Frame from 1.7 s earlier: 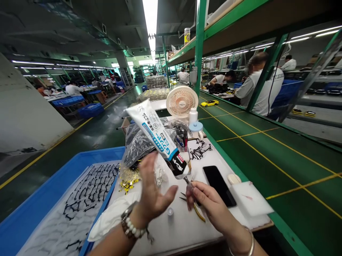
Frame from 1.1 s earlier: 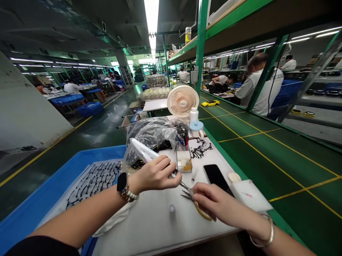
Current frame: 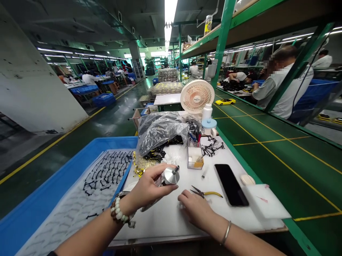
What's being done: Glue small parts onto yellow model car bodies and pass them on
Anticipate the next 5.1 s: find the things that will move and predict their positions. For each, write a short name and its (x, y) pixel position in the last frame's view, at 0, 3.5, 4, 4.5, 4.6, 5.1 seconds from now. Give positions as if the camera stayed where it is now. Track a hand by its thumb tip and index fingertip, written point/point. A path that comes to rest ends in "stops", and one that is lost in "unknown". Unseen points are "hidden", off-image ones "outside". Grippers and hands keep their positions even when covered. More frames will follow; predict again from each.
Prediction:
white and blue adhesive tube: (163, 181) (188, 125) stops
clear plastic syringe: hidden hidden hidden (287, 249) (299, 246) (298, 228)
pink dispensing tip: (263, 200) (263, 200) (263, 200) (273, 206) (276, 208) (291, 217)
left hand: (178, 186)/(179, 173) (183, 119)/(189, 116) (206, 189)/(208, 190) (266, 199)/(266, 199) (269, 200)/(268, 203) (291, 216)/(286, 217)

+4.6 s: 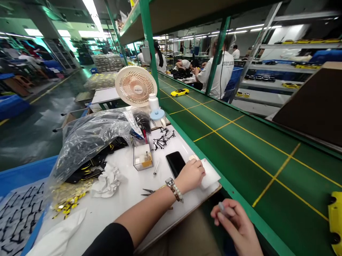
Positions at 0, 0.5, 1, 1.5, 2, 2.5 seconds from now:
clear plastic syringe: (222, 209) (220, 194) (220, 196) (215, 210) (245, 202) (245, 200)
pink dispensing tip: (207, 182) (214, 190) (213, 190) (210, 207) hidden hidden
left hand: (206, 176)/(206, 178) (213, 190)/(211, 191) (211, 190)/(209, 191) (210, 205)/(203, 205) (205, 203)/(200, 203) (205, 198)/(201, 205)
right hand: (220, 212)/(220, 209) (221, 200)/(219, 191) (220, 200)/(217, 192) (217, 210)/(211, 212) (216, 204)/(209, 196) (215, 200)/(209, 199)

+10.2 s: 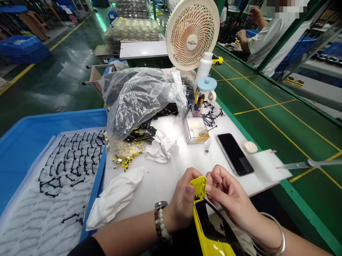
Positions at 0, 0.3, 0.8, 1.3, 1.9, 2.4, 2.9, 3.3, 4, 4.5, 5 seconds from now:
yellow model car body: (211, 222) (212, 223) (216, 225) (217, 223) (217, 222) (219, 217) (215, 217) (219, 218) (213, 214) (210, 216) (225, 215)
tiny yellow and black car part: (206, 186) (206, 185) (212, 197) (210, 197) (210, 196) (213, 197) (209, 198) (213, 197) hidden hidden hidden
small white squeeze glue bottle: hidden hidden hidden hidden hidden hidden hidden hidden hidden (201, 153) (271, 199)
left hand: (190, 185)/(203, 184) (191, 191)/(202, 189) (206, 227)/(210, 216) (213, 226)/(209, 211) (211, 230)/(203, 217) (211, 228)/(205, 211) (207, 231)/(201, 208) (218, 244)/(205, 221) (214, 232)/(217, 193) (189, 183)/(206, 190) (196, 167)/(210, 181)
right hand: (204, 183)/(219, 185) (206, 185)/(219, 187) (217, 196)/(223, 207) (214, 198)/(226, 209) (214, 200)/(223, 211) (217, 199)/(224, 210) (212, 199)/(221, 209) (220, 194)/(228, 204) (194, 155)/(195, 154) (195, 156)/(203, 156) (269, 198)/(261, 194)

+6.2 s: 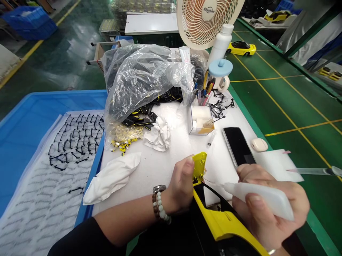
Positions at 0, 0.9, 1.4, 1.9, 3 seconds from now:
yellow model car body: (216, 213) (199, 211) (197, 207) (204, 203) (203, 207)
small white squeeze glue bottle: (259, 198) (179, 135) hidden hidden hidden
thin black applicator stick: (218, 119) (218, 119) (217, 119) (246, 118) (233, 127)
left hand: (190, 157)/(208, 171) (178, 170)/(194, 181) (179, 168)/(199, 180) (181, 153)/(197, 170) (181, 159)/(199, 174)
right hand: (247, 190)/(254, 188) (175, 139)/(179, 136) (209, 126)/(217, 116) (267, 118)/(309, 113) (256, 130)/(275, 132)

